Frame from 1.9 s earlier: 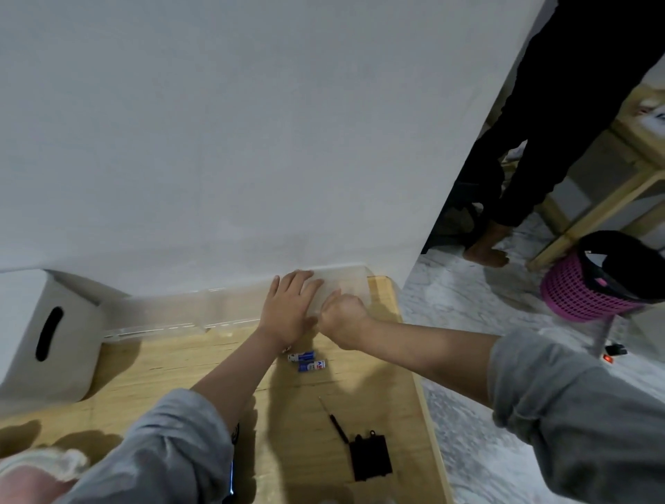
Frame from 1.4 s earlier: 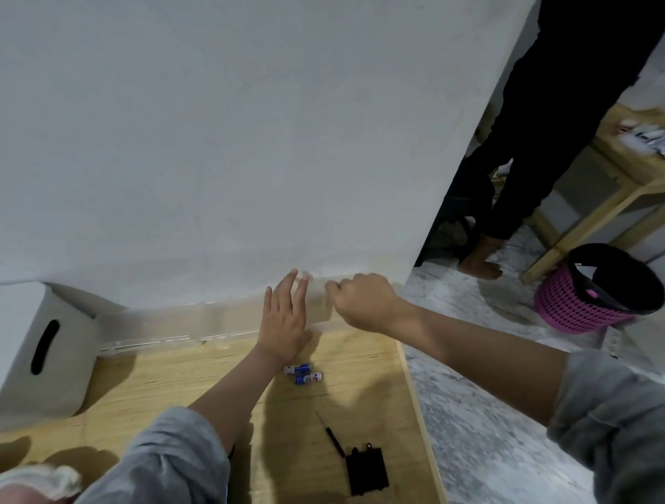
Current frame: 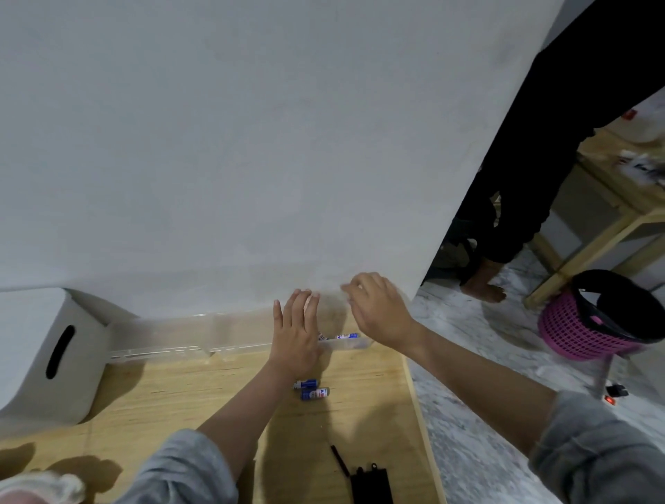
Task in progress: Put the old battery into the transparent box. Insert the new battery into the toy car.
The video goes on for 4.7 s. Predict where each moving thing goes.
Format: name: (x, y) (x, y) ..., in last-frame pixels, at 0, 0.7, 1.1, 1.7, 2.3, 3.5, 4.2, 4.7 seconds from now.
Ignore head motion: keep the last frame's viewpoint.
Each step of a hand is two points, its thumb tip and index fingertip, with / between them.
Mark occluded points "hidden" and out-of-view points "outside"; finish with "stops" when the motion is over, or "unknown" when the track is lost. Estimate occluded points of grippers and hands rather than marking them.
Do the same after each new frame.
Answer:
blue and black toy car: (222, 502) (222, 502) (222, 502) (222, 502) (226, 476) (226, 465) (233, 451) (240, 447)
blue AA battery: (308, 383) (308, 383) (308, 383) (308, 383) (308, 383) (252, 438) (215, 480) (212, 476)
blue AA battery: hidden hidden hidden hidden hidden (273, 453) (249, 455) (238, 456)
blue AA battery: (315, 394) (315, 394) (315, 394) (315, 394) hidden (288, 459) hidden hidden
left hand: (311, 347)/(312, 291) (316, 363)/(320, 339) (308, 361)/(317, 339) (281, 383)/(270, 342) outside/(192, 445) outside/(187, 457) outside/(191, 457) outside/(201, 449)
right hand: (356, 298)/(347, 283) (343, 346)/(345, 334) (357, 334)/(349, 337) (341, 378)/(335, 363) (283, 398)/(278, 360) (252, 429)/(251, 445) (220, 456)/(225, 464) (215, 454)/(224, 452)

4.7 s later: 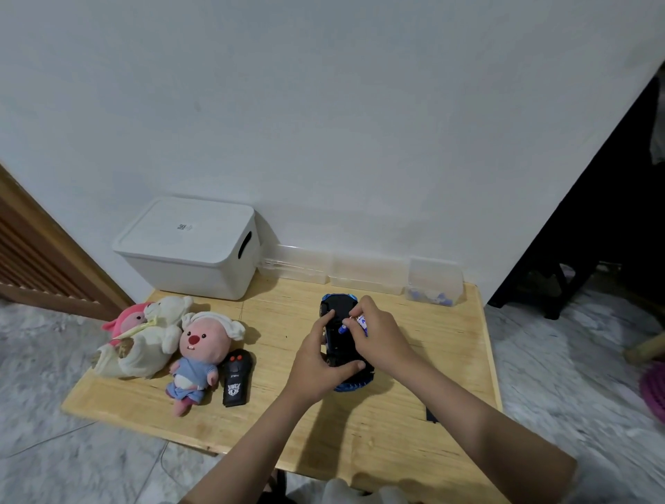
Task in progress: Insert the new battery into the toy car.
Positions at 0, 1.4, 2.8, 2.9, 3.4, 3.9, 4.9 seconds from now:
blue and black toy car: (344, 343) (334, 333) (338, 346) (339, 346) (342, 346) (344, 351) (314, 297)
blue AA battery: (344, 328) (330, 325) (334, 335) (334, 334) hidden hidden (309, 287)
blue AA battery: (362, 322) (356, 321) (353, 322) (351, 323) (338, 332) (337, 337) (314, 296)
blue AA battery: hidden hidden (374, 319) (372, 320) (363, 333) (354, 316) (337, 283)
left hand: (365, 363)/(338, 311) (361, 365)/(328, 303) (363, 373)/(330, 315) (361, 373)/(331, 314) (362, 370)/(338, 314) (357, 371)/(341, 328) (325, 323)/(309, 274)
right hand: (346, 318)/(353, 317) (336, 315)/(343, 323) (347, 314)/(346, 304) (346, 314)/(346, 307) (342, 337)/(339, 330) (345, 343)/(331, 340) (335, 271)/(332, 269)

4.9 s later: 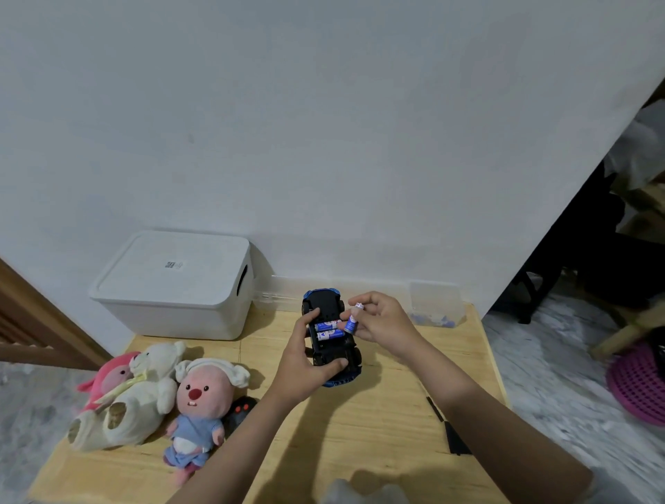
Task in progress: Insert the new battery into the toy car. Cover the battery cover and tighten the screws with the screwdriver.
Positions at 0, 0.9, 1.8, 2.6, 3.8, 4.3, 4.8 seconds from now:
blue and black toy car: (330, 337) (326, 317) (339, 361) (350, 406) (378, 383) (382, 364) (376, 363)
black battery cover: (457, 441) (457, 441) (457, 441) (460, 433) (395, 367) (381, 356) (374, 357)
blue AA battery: (326, 326) (330, 310) (339, 351) (350, 394) (370, 369) hidden hidden
blue AA battery: (330, 335) (332, 319) (340, 361) (350, 405) (372, 379) hidden hidden
blue AA battery: (353, 319) (336, 327) (342, 369) (352, 414) (378, 389) (381, 374) hidden
left hand: (345, 364)/(324, 311) (350, 347)/(327, 296) (350, 389)/(337, 335) (362, 440)/(351, 380) (385, 412)/(372, 350) (391, 393)/(376, 336) (385, 388)/(368, 339)
right hand: (352, 307)/(348, 305) (343, 323)/(344, 321) (401, 359)/(409, 369) (442, 440)/(473, 431) (403, 366)/(406, 351) (392, 356)/(395, 341) (386, 353)/(387, 337)

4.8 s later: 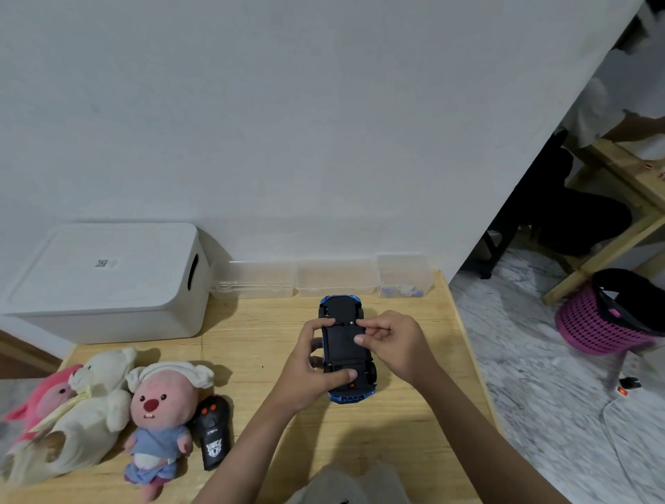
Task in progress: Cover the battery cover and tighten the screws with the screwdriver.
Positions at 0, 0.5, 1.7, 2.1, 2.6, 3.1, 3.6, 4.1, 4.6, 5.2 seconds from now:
blue and black toy car: (346, 349) (338, 342) (334, 353) (336, 356) (341, 355) (341, 355) (340, 350) (337, 341) (334, 340) (330, 344)
black battery cover: (344, 343) (333, 339) (334, 358) (337, 359) (344, 357) (342, 359) (340, 353) (338, 345) (332, 342) (320, 346)
small black screwdriver: hidden hidden hidden (404, 373) (402, 371) (396, 339) (373, 307) (362, 308) (355, 303) (351, 298)
left hand: (356, 375)/(337, 324) (348, 367)/(327, 325) (323, 336)/(331, 315) (323, 341)/(340, 323) (327, 340)/(344, 327) (327, 339)/(338, 317) (324, 332)/(327, 310) (325, 323)/(328, 300) (323, 323)/(325, 300) (316, 325)/(318, 303)
right hand: (356, 336)/(356, 319) (348, 330)/(344, 315) (355, 341)/(353, 322) (405, 374)/(409, 365) (410, 373)/(405, 375) (399, 347)/(396, 342) (375, 305)/(370, 299) (366, 302)/(360, 304) (355, 299)/(350, 301) (352, 290)/(347, 298)

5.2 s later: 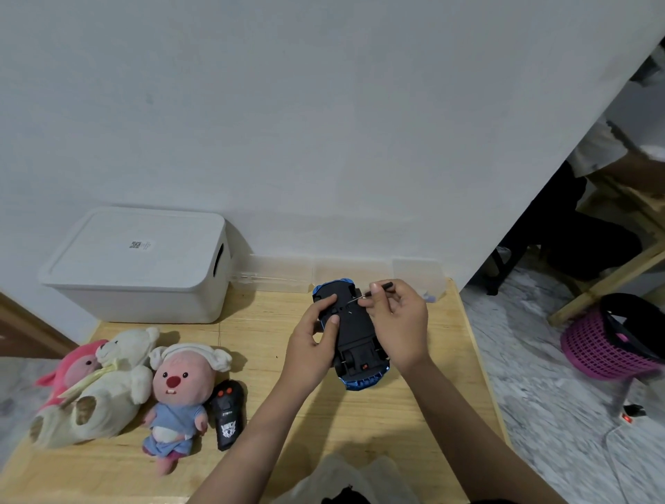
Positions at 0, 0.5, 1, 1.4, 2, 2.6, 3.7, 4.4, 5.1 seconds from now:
blue and black toy car: (350, 335) (348, 342) (341, 346) (343, 352) (351, 355) (356, 352) stops
black battery cover: (353, 325) (349, 336) (341, 344) (342, 349) (350, 353) (356, 349) (353, 344) (354, 349) (357, 342)
small black screwdriver: (374, 291) (372, 308) (355, 320) (353, 323) (357, 321) (362, 318) (362, 320) (358, 321) (376, 308)
left hand: (337, 316)/(340, 295) (334, 322)/(336, 302) (328, 328)/(330, 307) (329, 333)/(332, 311) (338, 337)/(342, 315) (344, 335)/(346, 312) stops
right hand: (374, 285)/(370, 292) (359, 309)/(356, 316) (341, 321)/(344, 325) (341, 319)/(343, 325) (345, 321)/(348, 326) (351, 314)/(353, 319) (352, 315)/(346, 315) (348, 322)/(346, 326) (360, 311)/(359, 314)

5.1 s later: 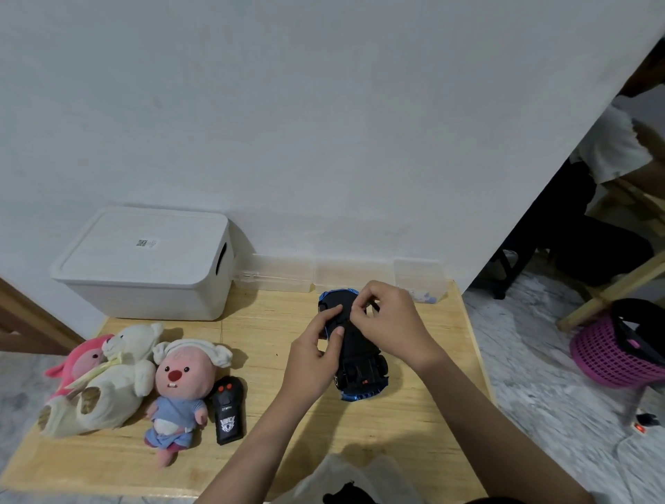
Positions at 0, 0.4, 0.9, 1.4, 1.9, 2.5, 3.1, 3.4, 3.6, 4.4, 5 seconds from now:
blue and black toy car: (352, 345) (352, 344) (351, 343) (348, 344) (348, 343) (346, 340) (344, 334) (346, 333) (346, 336) stops
small black screwdriver: (372, 306) (374, 305) (373, 305) (369, 304) (373, 301) (365, 304) (367, 310) (370, 310) (365, 313) (361, 303) (358, 296)
right hand: (356, 309)/(355, 311) (355, 308)/(345, 305) (355, 312)/(349, 310) (349, 318)/(346, 313) (348, 321)/(351, 316) (349, 313)/(345, 316) (346, 313)/(343, 310) (345, 313)/(346, 306) (342, 312)/(339, 311) (352, 309)/(350, 311) (343, 311)/(344, 311)

